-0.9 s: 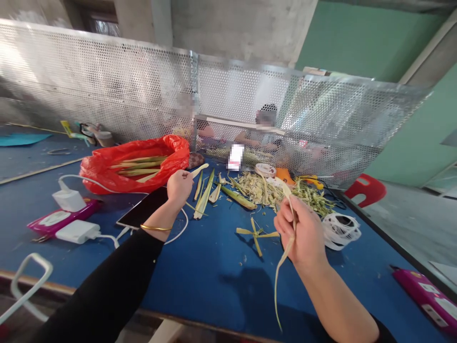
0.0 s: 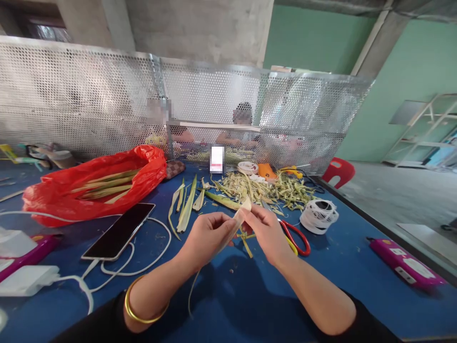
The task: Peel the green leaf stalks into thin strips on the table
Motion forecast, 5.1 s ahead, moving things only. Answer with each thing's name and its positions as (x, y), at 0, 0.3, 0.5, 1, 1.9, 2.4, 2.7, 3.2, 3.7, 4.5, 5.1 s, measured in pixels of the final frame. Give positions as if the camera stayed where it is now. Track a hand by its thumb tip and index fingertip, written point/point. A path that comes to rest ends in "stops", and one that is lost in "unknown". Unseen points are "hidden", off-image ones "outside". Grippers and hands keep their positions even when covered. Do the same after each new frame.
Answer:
wide pale husk leaf: (238, 219) (240, 222) (244, 220) (248, 201) (234, 196) (222, 196) (222, 197) (229, 204) (217, 210) (216, 208) (226, 219)
red and yellow scissors: (284, 229) (284, 229) (284, 229) (284, 229) (284, 229) (277, 223) (287, 215) (265, 216) (267, 207) (269, 217) (283, 225)
left hand: (237, 220)/(235, 232) (247, 232)/(245, 238) (246, 231)/(248, 244) (223, 205)/(224, 219) (246, 190)/(240, 199) (233, 190)/(229, 197) (233, 189)/(231, 197) (241, 196)/(238, 203) (235, 188)/(232, 195) (226, 175)/(223, 184) (248, 206)/(244, 210)
right hand: (241, 210)/(240, 222) (244, 209)/(244, 220) (255, 200)/(253, 212) (279, 186)/(280, 196) (276, 192)/(268, 195) (288, 234)/(284, 218) (284, 222)/(281, 205) (258, 225)/(255, 211) (267, 212)/(266, 204) (269, 222)/(272, 212) (250, 191)/(249, 197)

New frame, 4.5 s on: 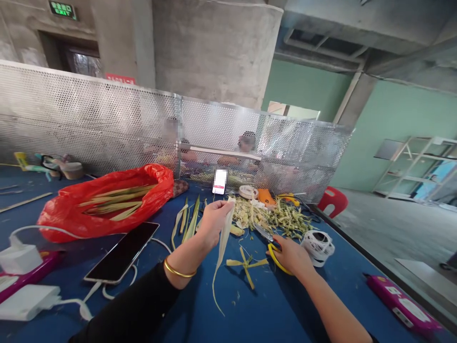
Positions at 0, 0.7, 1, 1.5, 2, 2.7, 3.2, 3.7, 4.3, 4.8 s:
wide pale husk leaf: (225, 233) (234, 244) (238, 229) (241, 219) (220, 221) (228, 232) (229, 223) stops
red and yellow scissors: (271, 245) (286, 255) stops
left hand: (236, 202)/(232, 210) (254, 233)/(250, 237) (236, 225)/(233, 229) (256, 220)/(256, 233) (234, 236)/(229, 244) (239, 239)/(237, 249) (239, 239)/(237, 244) (243, 245)/(241, 242) (239, 241)/(237, 241) (240, 240)/(240, 240)
right hand: (271, 250)/(274, 239) (256, 218)/(255, 224) (256, 227)/(257, 230) (259, 219)/(258, 222) (242, 246)/(234, 234) (243, 248)/(235, 248) (241, 244)/(241, 248) (241, 244)/(243, 235) (243, 244)/(239, 247) (243, 242)/(242, 248)

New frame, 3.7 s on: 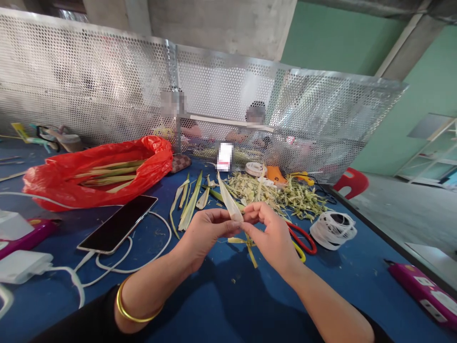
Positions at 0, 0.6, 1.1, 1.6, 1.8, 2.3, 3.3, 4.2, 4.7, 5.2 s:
wide pale husk leaf: (230, 202) (231, 202) (231, 202) (235, 206) (243, 197) (245, 196) (240, 197) (234, 198) (232, 200) (235, 202)
left hand: (244, 225)/(242, 221) (239, 220)/(238, 219) (240, 219)/(241, 219) (241, 220)/(242, 214) (243, 223)/(237, 205) (244, 225)/(242, 224) (242, 218)/(232, 208) (242, 217)/(240, 219) (239, 216)/(237, 223) (238, 221)/(238, 224)
right hand: (242, 223)/(245, 213) (245, 224)/(239, 227) (245, 221)/(243, 228) (245, 219)/(249, 209) (248, 217)/(252, 209) (246, 217)/(251, 210) (246, 218)/(251, 213) (247, 219)/(249, 212) (245, 225)/(238, 222) (246, 224)/(239, 225)

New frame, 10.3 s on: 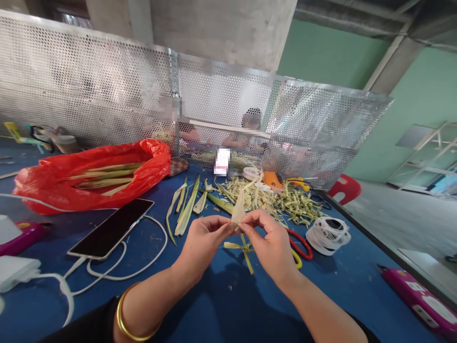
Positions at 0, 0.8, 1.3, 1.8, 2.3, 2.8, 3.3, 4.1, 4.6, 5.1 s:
wide pale husk leaf: (239, 208) (230, 208) (240, 215) (234, 209) (236, 213) (232, 213) (228, 211) (238, 218) (230, 217) (242, 216)
left hand: (240, 224)/(239, 229) (238, 222)/(235, 228) (238, 227)/(239, 227) (236, 222)/(234, 222) (236, 224)/(235, 228) (236, 222)/(237, 230) (233, 222)/(232, 232) (242, 229)/(243, 235) (237, 227)/(239, 233) (240, 229)/(243, 232)

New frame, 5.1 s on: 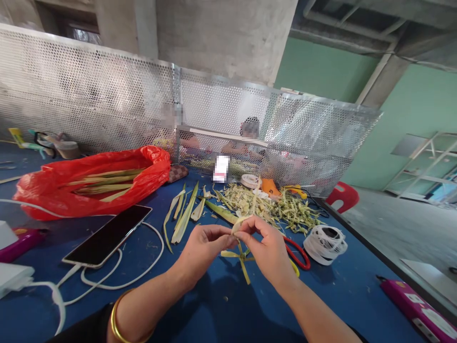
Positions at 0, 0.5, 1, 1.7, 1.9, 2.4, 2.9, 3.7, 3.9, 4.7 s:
left hand: (237, 237)/(240, 240) (234, 232)/(236, 240) (234, 234)/(236, 237) (239, 237)/(239, 241) (236, 233)/(237, 238) (234, 233)/(236, 235) (239, 236)/(239, 235) (236, 230)/(234, 239) (234, 229)/(233, 238) (241, 227)/(238, 231)
right hand: (238, 232)/(241, 236) (238, 233)/(235, 233) (237, 235)/(237, 238) (239, 231)/(241, 235) (243, 226)/(242, 225) (239, 232)/(237, 236) (239, 230)/(239, 226) (238, 233)/(236, 238) (238, 233)/(235, 234) (245, 225)/(240, 232)

